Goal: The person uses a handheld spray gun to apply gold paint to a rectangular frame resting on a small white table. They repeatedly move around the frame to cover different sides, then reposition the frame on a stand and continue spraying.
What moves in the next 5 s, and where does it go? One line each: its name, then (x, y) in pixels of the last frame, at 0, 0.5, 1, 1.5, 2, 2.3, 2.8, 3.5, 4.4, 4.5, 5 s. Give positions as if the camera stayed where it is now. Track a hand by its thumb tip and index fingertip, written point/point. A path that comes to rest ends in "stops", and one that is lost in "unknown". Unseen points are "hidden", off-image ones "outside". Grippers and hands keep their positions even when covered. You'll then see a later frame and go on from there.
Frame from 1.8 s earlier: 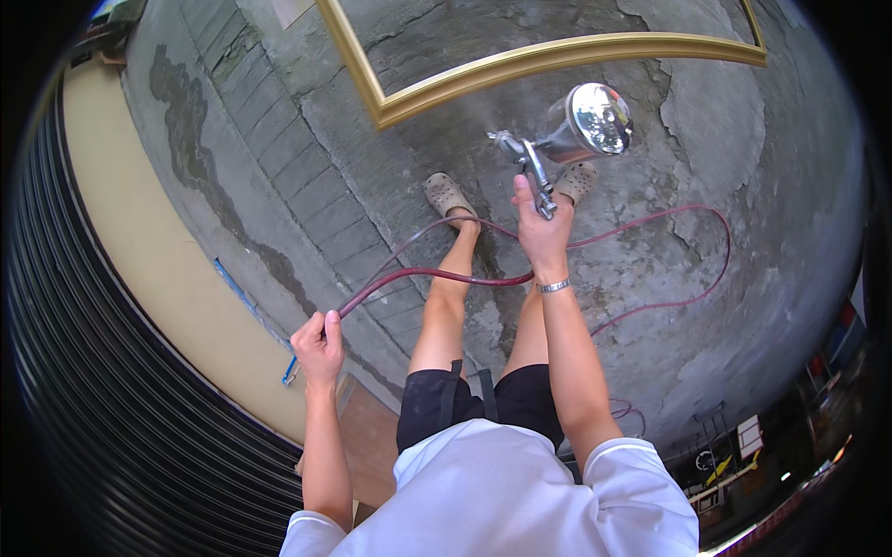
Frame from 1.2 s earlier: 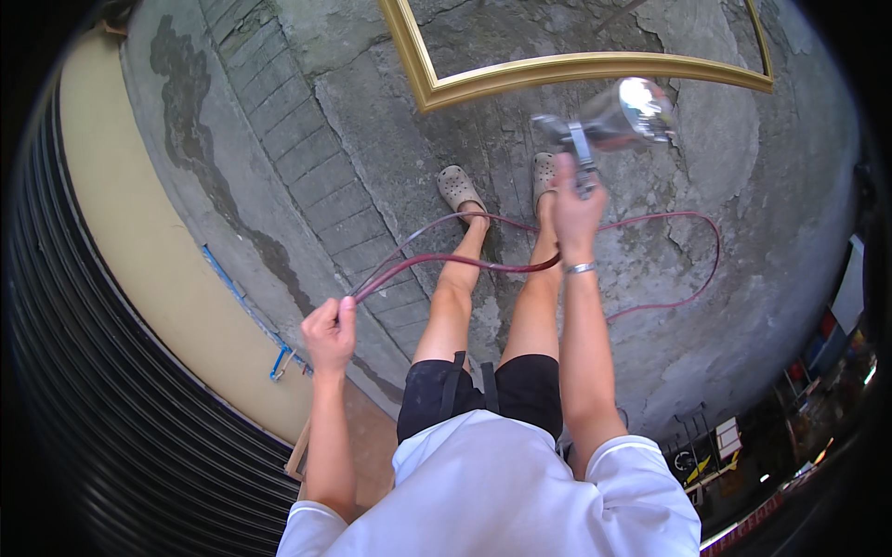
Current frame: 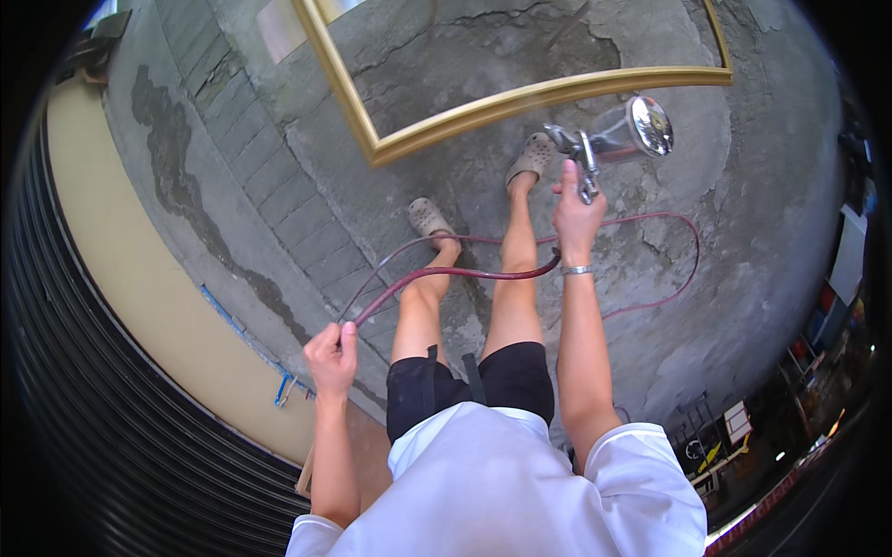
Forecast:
left hand: (348, 322)/(339, 346) (538, 258)/(521, 278) (633, 238)/(622, 245) (613, 235)/(599, 246) (578, 246)/(563, 260) (484, 269)/(468, 285) (372, 314)/(360, 329) (362, 339)/(356, 345) (445, 270)/(432, 279) (451, 273)/(437, 281) (445, 265)/(435, 264)
right hand: (567, 164)/(561, 175) (710, 125)/(700, 132) (773, 106)/(764, 122) (762, 109)/(755, 129) (749, 104)/(745, 133) (695, 105)/(691, 130) (549, 125)/(558, 148) (444, 248)/(476, 203) unknown

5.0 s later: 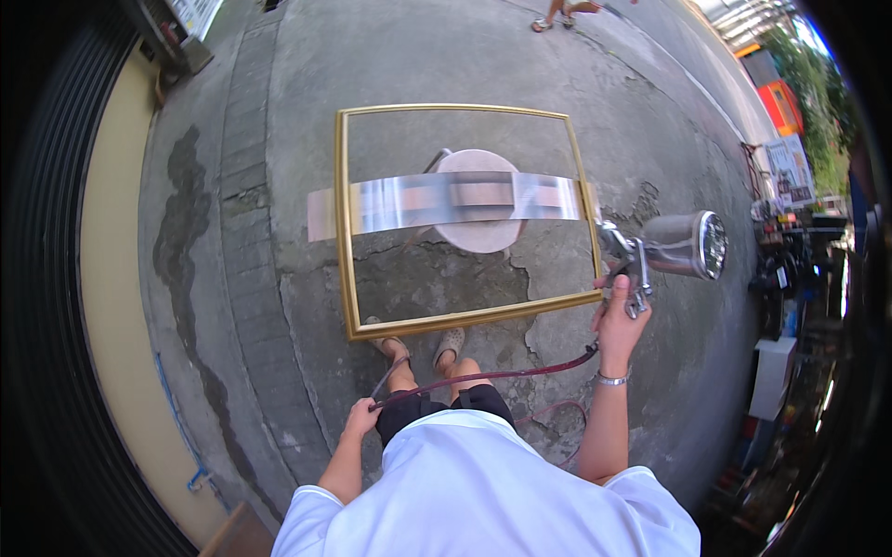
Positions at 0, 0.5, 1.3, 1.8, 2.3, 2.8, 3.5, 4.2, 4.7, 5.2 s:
left hand: (380, 409)/(373, 408) (428, 389)/(421, 387) (489, 421)/(472, 443) (465, 423)/(453, 448) (465, 414)/(454, 442) (461, 430)/(457, 449) (496, 424)/(483, 444) (510, 408)/(497, 434) (516, 400)/(504, 423) (515, 398)/(497, 422)
right hand: (621, 277)/(608, 271) (649, 171)/(637, 181) (548, 117)/(543, 134) (425, 119)/(423, 139) (385, 122)/(391, 136) (390, 124)/(392, 140) (454, 122)/(459, 134) (537, 128)/(538, 140) (577, 132)/(579, 145) (562, 131)/(558, 140)

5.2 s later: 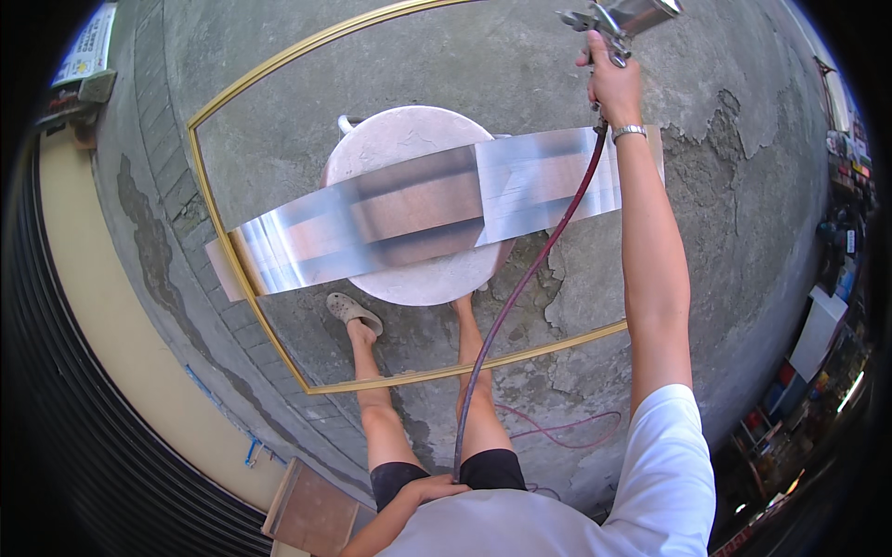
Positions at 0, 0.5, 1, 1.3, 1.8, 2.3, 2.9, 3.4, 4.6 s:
left hand: (470, 490)/(457, 494) (471, 491)/(460, 496) (463, 490)/(454, 496) (456, 494)/(448, 500) (458, 491)/(458, 492) (450, 496)/(452, 496) (460, 489)/(455, 488) (471, 487)/(463, 485) (397, 453)/(400, 441)
right hand: (589, 34)/(583, 53) (656, 29)/(655, 49) (493, 29)/(501, 59) (389, 39)/(409, 66) (252, 98)/(282, 116) (171, 163)/(198, 166) (388, 32)/(419, 55) (633, 23)/(634, 52) outside

